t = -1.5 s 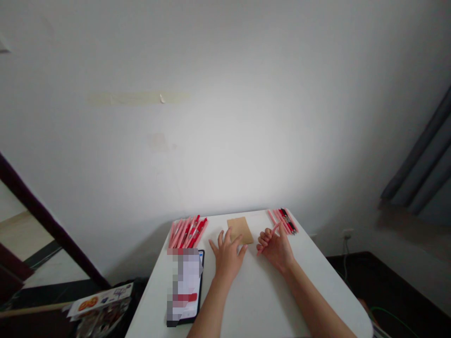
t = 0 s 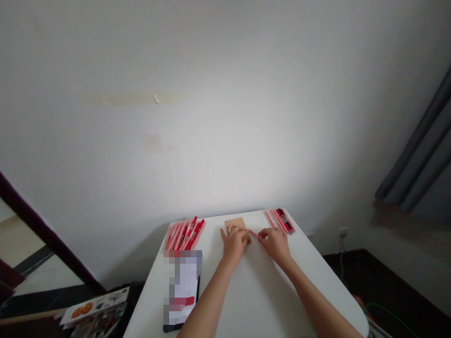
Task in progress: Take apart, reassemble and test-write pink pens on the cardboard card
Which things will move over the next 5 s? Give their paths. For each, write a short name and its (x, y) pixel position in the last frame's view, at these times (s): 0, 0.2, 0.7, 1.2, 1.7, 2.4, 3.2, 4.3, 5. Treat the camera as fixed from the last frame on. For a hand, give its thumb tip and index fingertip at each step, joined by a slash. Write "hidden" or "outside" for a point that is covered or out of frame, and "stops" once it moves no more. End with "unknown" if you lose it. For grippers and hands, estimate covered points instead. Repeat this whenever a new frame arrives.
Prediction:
pink pen: (256, 236) (260, 235) (264, 236) (270, 237) (271, 232) (274, 224) stops
left hand: (246, 239)/(250, 231) (249, 235)/(253, 227) (255, 231)/(257, 228) (256, 224)/(259, 225) (259, 221)/(261, 221) (267, 213)/(269, 214) (268, 213)/(269, 209) (269, 213)/(269, 211) (263, 216)/(262, 213)
right hand: (259, 237)/(259, 236) (261, 235)/(261, 235) (267, 234)/(266, 235) (278, 232)/(278, 232) (285, 231)/(282, 234) (288, 231)/(285, 234) (285, 231)/(282, 234) (284, 229)/(280, 231) (282, 229)/(278, 230)

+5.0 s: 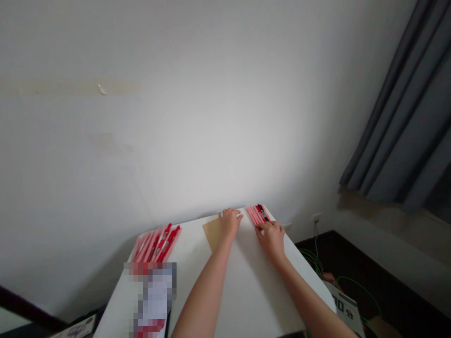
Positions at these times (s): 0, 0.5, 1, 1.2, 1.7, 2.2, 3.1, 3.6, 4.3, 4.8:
pink pen (barrel): hidden hidden hidden hidden (169, 250) (175, 244) (224, 239) (226, 242) stops
left hand: (242, 216)/(241, 213) (220, 225)/(220, 224) (182, 240)/(184, 240) (171, 245)/(174, 244) (161, 253)/(167, 253) (166, 251)/(171, 251) (214, 243)/(215, 243) (217, 246)/(217, 242) (211, 247)/(211, 243) (208, 247)/(211, 246)
right hand: (260, 228)/(256, 228) (238, 231)/(233, 232) (209, 239)/(206, 240) (199, 242)/(196, 243) (191, 246)/(189, 247) (194, 243)/(191, 244) (231, 240)/(227, 233) (232, 241)/(229, 238) (234, 237)/(232, 235) (235, 237)/(231, 237)

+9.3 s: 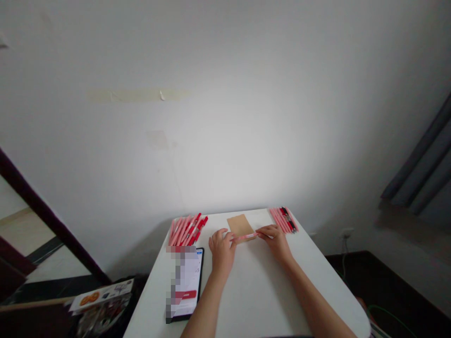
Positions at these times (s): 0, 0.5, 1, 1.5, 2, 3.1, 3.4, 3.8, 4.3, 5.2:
pink pen (barrel): (252, 236) (253, 235) (254, 234) (258, 231) (262, 229) (261, 229) (261, 229) (261, 228) (253, 238) (254, 236)
pink pen grip with refill: hidden hidden hidden (239, 236) (237, 234) (226, 235) (226, 235) (225, 228) stops
left hand: (236, 239)/(235, 237) (234, 240)/(236, 239) (232, 239)/(234, 239) (229, 238)/(231, 238) (228, 237)/(230, 237) (226, 237)/(221, 240) (226, 237)/(221, 240) (230, 239)/(227, 238) (239, 245)/(239, 243) (236, 240)/(238, 237)
right hand: (258, 232)/(256, 231) (258, 232)/(256, 231) (260, 231)/(257, 230) (262, 229)/(259, 228) (266, 227)/(263, 226) (266, 228)/(263, 226) (266, 228)/(263, 226) (265, 228)/(262, 226) (256, 234)/(254, 233) (258, 233)/(255, 233)

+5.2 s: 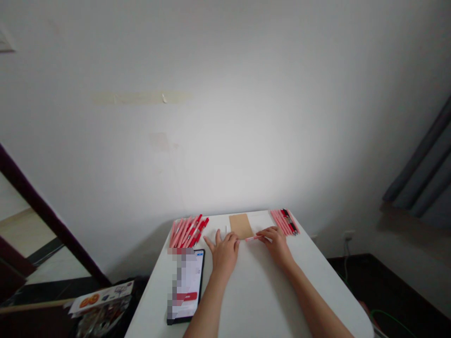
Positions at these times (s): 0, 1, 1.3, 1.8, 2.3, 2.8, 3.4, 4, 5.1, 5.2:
left hand: (237, 242)/(239, 239) (241, 246)/(241, 241) (243, 247)/(244, 244) (243, 247)/(244, 244) (242, 247)/(244, 245) (240, 245)/(241, 245) (242, 245)/(241, 250) (242, 247)/(241, 250) (248, 248)/(249, 246) (248, 248)/(249, 247)

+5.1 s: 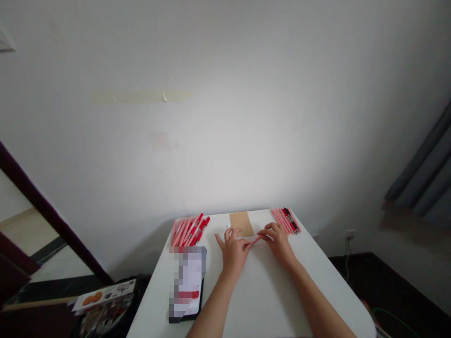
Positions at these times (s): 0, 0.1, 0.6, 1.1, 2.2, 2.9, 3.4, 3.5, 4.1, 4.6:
pink pen (barrel): (256, 239) (257, 239) (257, 240) (258, 238) (262, 233) (262, 233) (262, 234) (263, 238) (260, 251) (261, 253)
left hand: (250, 246)/(251, 245) (250, 246)/(251, 245) (250, 246)/(251, 245) (250, 246)/(251, 245) (249, 245)/(249, 247) (249, 246)/(248, 247) (242, 241)/(242, 242) (237, 239)/(237, 239) (231, 241)/(230, 237) (230, 241)/(229, 238)
right hand: (260, 235)/(257, 234) (261, 234)/(257, 234) (261, 234)/(258, 232) (261, 233)/(260, 228) (267, 228)/(265, 226) (267, 228)/(265, 226) (267, 227)/(266, 226) (266, 228)/(264, 227) (258, 238)/(254, 236) (262, 241)/(258, 240)

